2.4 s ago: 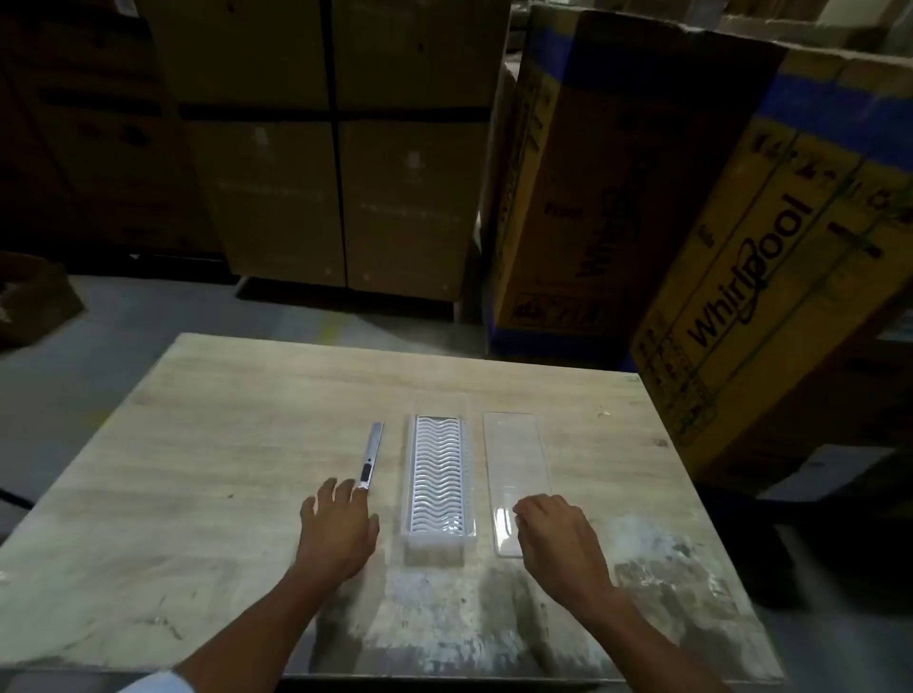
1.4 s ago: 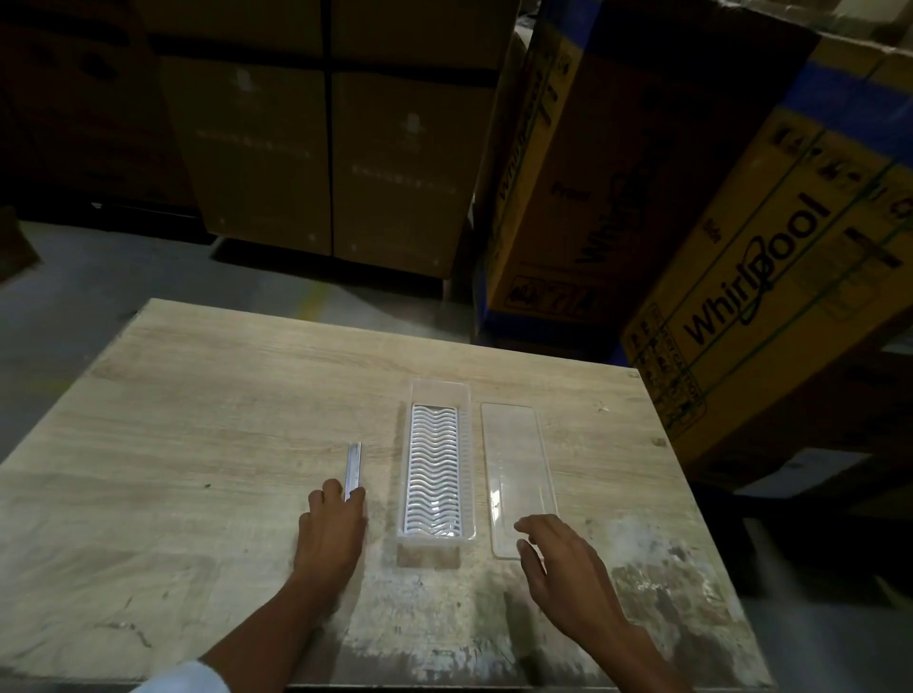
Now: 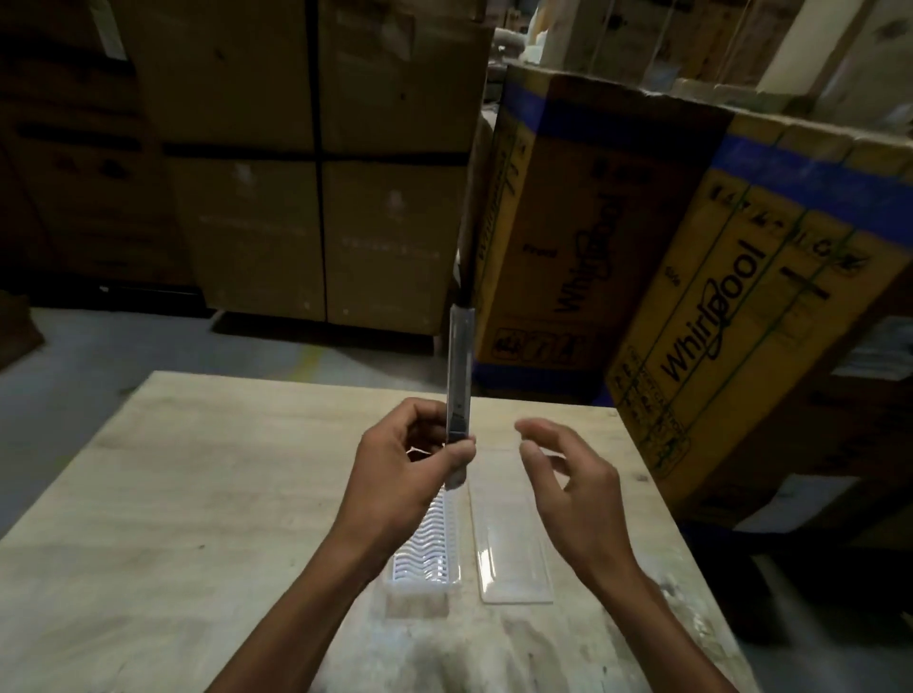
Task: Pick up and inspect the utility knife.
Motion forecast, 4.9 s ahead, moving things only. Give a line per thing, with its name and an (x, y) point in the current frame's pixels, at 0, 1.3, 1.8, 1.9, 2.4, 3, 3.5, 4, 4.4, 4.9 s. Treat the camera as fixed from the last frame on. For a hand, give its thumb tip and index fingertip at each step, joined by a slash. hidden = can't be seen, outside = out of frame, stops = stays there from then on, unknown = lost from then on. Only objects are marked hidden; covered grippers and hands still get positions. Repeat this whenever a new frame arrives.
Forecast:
silver utility knife: (458, 397) (562, 300) (565, 269) (568, 264) (572, 238) (574, 230) (566, 234) (559, 252) (550, 259) (536, 290)
left hand: (471, 445)/(464, 421) (590, 380)/(584, 296) (590, 364)/(580, 299) (591, 363)/(579, 299) (591, 360)/(582, 292) (593, 362)/(579, 293) (596, 350)/(575, 279) (597, 332)/(577, 256) (567, 260)/(574, 255) (552, 288)/(557, 283)
right hand: (525, 444)/(519, 423) (568, 313)/(621, 146) (576, 244)/(633, 65) (579, 229)/(639, 47) (596, 180)/outside (601, 171)/outside (587, 201)/(626, 32) (568, 264)/(606, 108) (556, 306)/(587, 171) (540, 361)/(571, 230)

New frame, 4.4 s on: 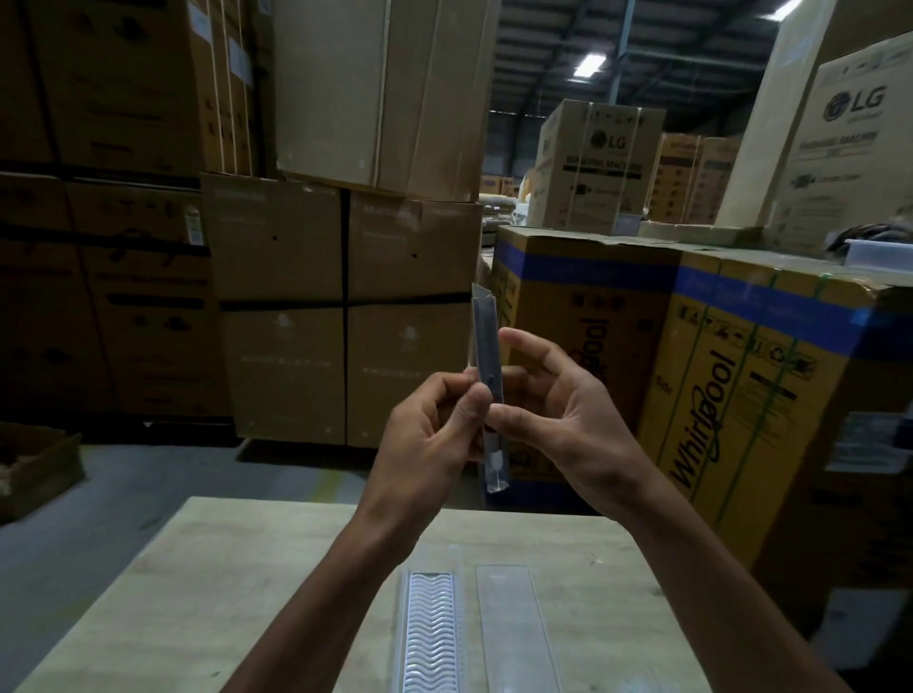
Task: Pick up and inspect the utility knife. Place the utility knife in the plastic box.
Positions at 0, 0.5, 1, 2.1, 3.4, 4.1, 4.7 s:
silver utility knife: (491, 389) (488, 410) (487, 434) (471, 529) (424, 623) (425, 625) (424, 636)
left hand: (484, 393)/(496, 388) (488, 408)/(493, 405) (495, 445)/(495, 445) (469, 526)/(470, 532) (392, 552)/(366, 523) (383, 561)/(360, 532) (405, 552)/(383, 522)
right hand: (489, 420)/(505, 336) (484, 457)/(502, 370) (488, 501)/(502, 474) (468, 578)/(477, 576) (425, 654)/(425, 636) (424, 653)/(426, 636) (480, 574)/(499, 554)

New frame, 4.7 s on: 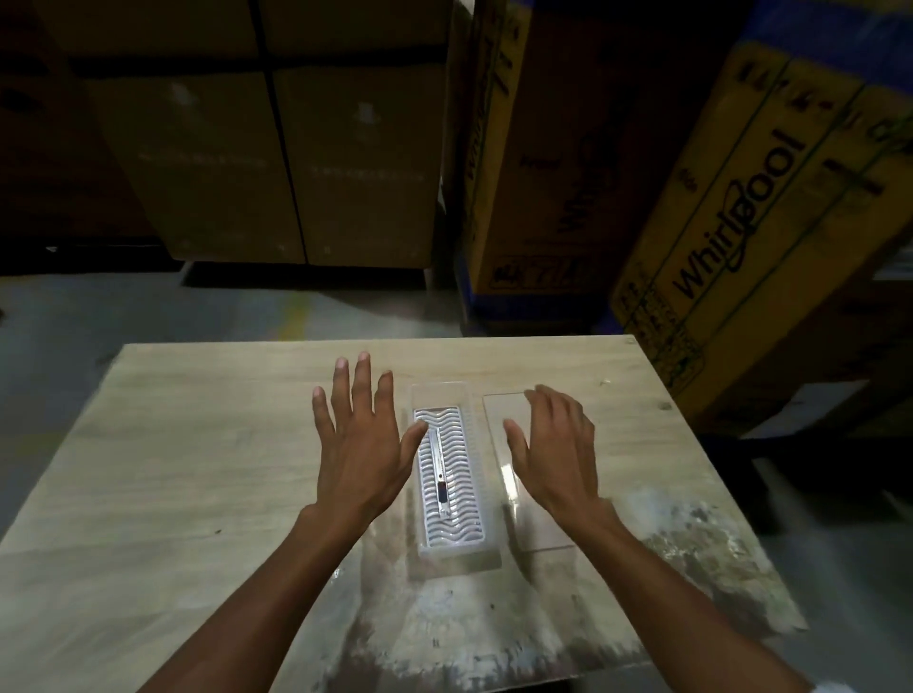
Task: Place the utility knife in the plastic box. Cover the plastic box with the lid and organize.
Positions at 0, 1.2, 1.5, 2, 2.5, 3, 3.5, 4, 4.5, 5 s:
clear plastic lid: (528, 469) (551, 440) (520, 405) (457, 435) (452, 452) (450, 460) stops
left hand: (423, 416)/(385, 377) (465, 459)/(412, 429) (434, 452)/(392, 440) (406, 461)/(414, 476) (420, 475)/(426, 492) (428, 501)/(430, 520) (419, 543)/(413, 523) (420, 547)/(416, 534) (418, 543)/(408, 511) (417, 498)/(414, 449)
right hand: (509, 424)/(529, 400) (566, 463)/(574, 436) (561, 434)/(542, 425) (490, 457)/(493, 431) (487, 476)/(495, 445) (495, 502)/(495, 514) (497, 528)/(494, 539) (498, 532)/(496, 535) (496, 527)/(505, 503) (494, 529)/(483, 464)

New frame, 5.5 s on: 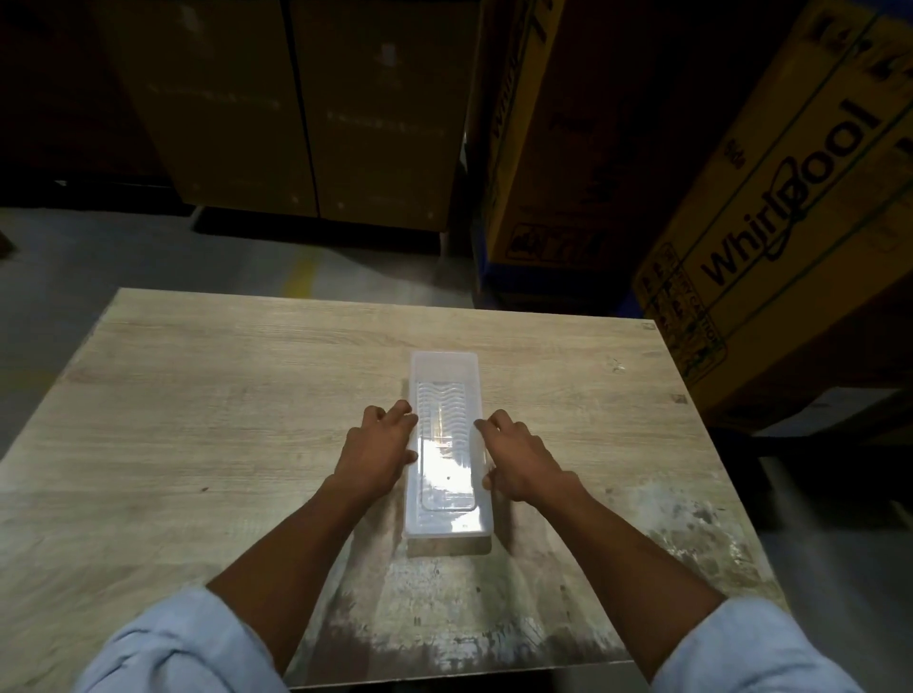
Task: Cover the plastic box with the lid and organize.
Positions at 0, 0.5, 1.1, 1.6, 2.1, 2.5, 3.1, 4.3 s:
left hand: (411, 454)/(411, 417) (411, 457)/(413, 415) (413, 461)/(414, 420) (414, 460)/(414, 391) (415, 461)/(415, 387) (419, 460)/(417, 387) (419, 459)/(418, 363) (427, 510)/(412, 457)
right hand: (488, 485)/(480, 426) (487, 487)/(474, 392) (481, 478)/(463, 377) (479, 475)/(466, 376) (479, 476)/(464, 379) (473, 464)/(467, 377) (475, 465)/(467, 378) (476, 480)/(480, 448)

